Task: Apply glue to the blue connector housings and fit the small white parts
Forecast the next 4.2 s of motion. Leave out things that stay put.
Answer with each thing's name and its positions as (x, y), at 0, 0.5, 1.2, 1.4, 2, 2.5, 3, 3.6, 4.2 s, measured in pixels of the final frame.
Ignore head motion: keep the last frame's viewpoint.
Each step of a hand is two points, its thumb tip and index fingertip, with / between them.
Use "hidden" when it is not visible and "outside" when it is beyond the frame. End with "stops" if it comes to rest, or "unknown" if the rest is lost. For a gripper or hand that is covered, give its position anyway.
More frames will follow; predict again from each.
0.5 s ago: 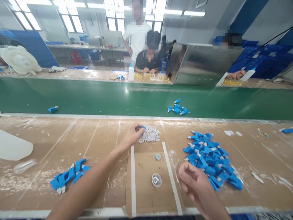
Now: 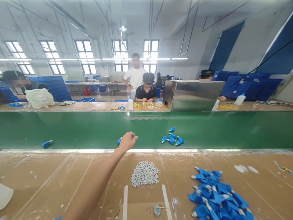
bunch of blue connector housings: (173, 139) (173, 137) (168, 136) (169, 135) (179, 136) (203, 167) hidden hidden hidden
left hand: (137, 140)/(135, 137) (168, 137)/(166, 135) (169, 145)/(162, 131) (168, 145)/(163, 133) (176, 147)/(173, 135) (197, 179)/(197, 174) (192, 165)/(187, 161) outside outside

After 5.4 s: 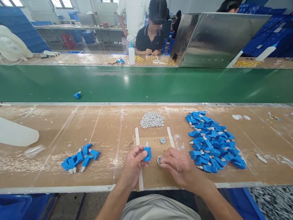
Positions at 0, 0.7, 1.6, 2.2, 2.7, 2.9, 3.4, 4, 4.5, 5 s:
blue connector housing: (147, 153) (146, 153) (146, 153) (147, 154) (160, 159) (161, 161) (160, 162) (159, 161) (147, 155) (147, 156)
thin wooden glue stick: hidden hidden (163, 161) (166, 158) (174, 155) (172, 157) (172, 158) (171, 156) (167, 137) hidden
left hand: (148, 151)/(148, 150) (147, 151)/(147, 150) (146, 151)/(146, 150) (147, 150)/(148, 152) (158, 153)/(161, 161) (159, 154)/(161, 163) (160, 155)/(162, 161) (157, 154)/(159, 160) (146, 150)/(148, 152) (145, 150)/(148, 154)
right hand: (164, 164)/(161, 167) (162, 162)/(160, 165) (164, 167)/(159, 168) (168, 158)/(165, 160) (183, 153)/(180, 156) (179, 157)/(176, 159) (176, 159)/(171, 160) (179, 156)/(175, 157) (168, 136)/(166, 137) (152, 126)/(151, 129)

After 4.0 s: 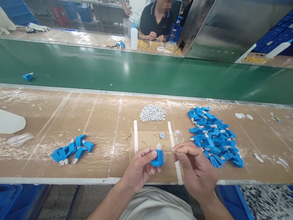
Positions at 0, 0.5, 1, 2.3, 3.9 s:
blue connector housing: (158, 158) (145, 150) (144, 150) (158, 144) (155, 74)
thin wooden glue stick: (171, 153) (166, 131) hidden (164, 132) (164, 132)
left hand: (156, 151)/(158, 157) (144, 145)/(146, 147) (143, 145)/(145, 148) (156, 137)/(159, 140) (164, 74)/(162, 78)
right hand: (181, 154)/(177, 155) (169, 132)/(166, 132) (151, 120)/(150, 122) (163, 135)/(163, 143) (203, 135)/(200, 145)

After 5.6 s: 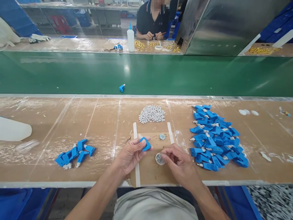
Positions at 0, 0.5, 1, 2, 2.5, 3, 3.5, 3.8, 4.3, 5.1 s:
blue connector housing: (145, 144) (153, 153) (159, 159) (148, 155) (140, 150) (138, 151) (144, 152) (148, 155) (152, 157) (154, 160)
thin wooden glue stick: (163, 156) (174, 151) (171, 151) (165, 155) (165, 147) (164, 140) (164, 135) stops
small white part: hidden hidden hidden hidden hidden hidden (164, 139) (172, 144) (173, 145) (171, 154)
left hand: (147, 143)/(149, 140) (154, 150)/(159, 150) (161, 155)/(166, 157) (149, 153)/(155, 151) (141, 148)/(147, 147) (141, 147)/(147, 147) (143, 149)/(150, 147) (147, 151)/(154, 150) (152, 152)/(159, 153) (156, 152)/(164, 159)
right hand: (163, 154)/(162, 157) (177, 147)/(176, 150) (175, 149)/(173, 149) (169, 155)/(165, 155) (154, 122)/(153, 125) (150, 120)/(151, 123) (164, 139)/(162, 138) (173, 146)/(170, 142) (174, 145)/(171, 146) (171, 154)/(169, 157)

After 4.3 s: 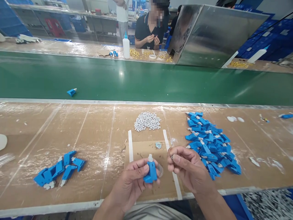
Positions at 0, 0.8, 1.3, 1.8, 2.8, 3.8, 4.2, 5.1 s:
blue connector housing: (151, 172) (158, 173) (168, 179) (171, 179) (166, 171) (121, 113) (106, 94) (106, 94)
thin wooden glue stick: (161, 144) (161, 144) (161, 144) (161, 144) (161, 144) (161, 144) (161, 144) (161, 157)
small white part: (173, 157) (171, 167) (171, 178) (167, 179) hidden hidden hidden hidden
left hand: (150, 165)/(157, 166) (154, 166)/(163, 173) (163, 172)/(164, 184) (163, 171)/(161, 180) (164, 166)/(162, 171) unknown
right hand: (173, 157)/(171, 158) (171, 167)/(168, 171) (179, 180)/(171, 180) (182, 183)/(166, 182) (176, 174)/(180, 167) (206, 171)/(201, 178) (229, 171)/(223, 179) (200, 175)/(191, 157)

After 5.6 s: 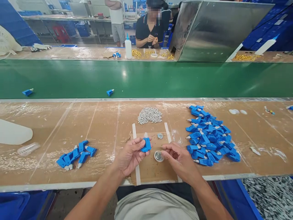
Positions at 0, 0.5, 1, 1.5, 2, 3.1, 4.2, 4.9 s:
blue connector housing: (146, 144) (145, 146) (157, 155) (158, 156) (155, 156) (132, 150) (154, 154) (154, 156)
thin wooden glue stick: (162, 152) (160, 155) (173, 149) (168, 149) (165, 151) hidden (160, 134) (160, 134)
small white part: hidden hidden hidden hidden hidden hidden (169, 145) (171, 151)
left hand: (146, 142)/(149, 140) (146, 144)/(150, 143) (156, 150)/(163, 155) (158, 151)/(163, 156) (153, 151)/(158, 155) (131, 145)/(136, 147) (154, 148)/(159, 151) (153, 151)/(159, 154)
right hand: (162, 151)/(161, 149) (162, 154)/(158, 156) (181, 147)/(177, 147) (175, 149)/(171, 149) (174, 152)/(170, 153) unknown

